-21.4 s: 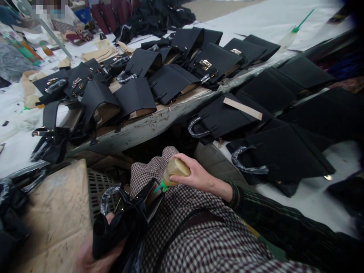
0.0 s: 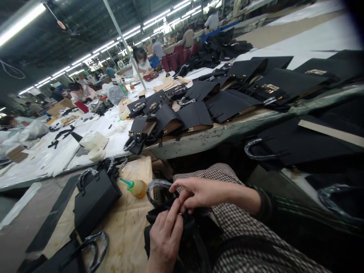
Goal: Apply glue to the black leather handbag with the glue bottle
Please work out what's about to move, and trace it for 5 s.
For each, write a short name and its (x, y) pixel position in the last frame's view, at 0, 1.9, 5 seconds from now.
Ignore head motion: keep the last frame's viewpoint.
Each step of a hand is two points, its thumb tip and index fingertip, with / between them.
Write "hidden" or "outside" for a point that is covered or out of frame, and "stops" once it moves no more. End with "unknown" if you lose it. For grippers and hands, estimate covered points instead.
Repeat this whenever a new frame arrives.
black leather handbag: (182, 231) (194, 239) hidden
yellow glue bottle with green nozzle: (138, 189) (241, 181) hidden
left hand: (176, 223)/(184, 217) (179, 209)/(179, 201) unknown
right hand: (184, 208)/(170, 196) (248, 179)/(229, 174) unknown

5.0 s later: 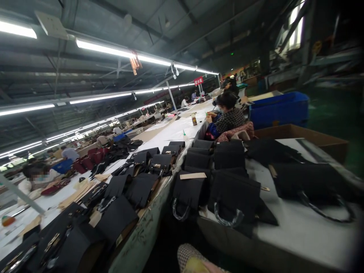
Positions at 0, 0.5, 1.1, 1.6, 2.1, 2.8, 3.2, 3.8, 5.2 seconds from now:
yellow glue bottle with green nozzle: hidden hidden (206, 254) (192, 265) (184, 268) (180, 263) outside (197, 266) (196, 259)

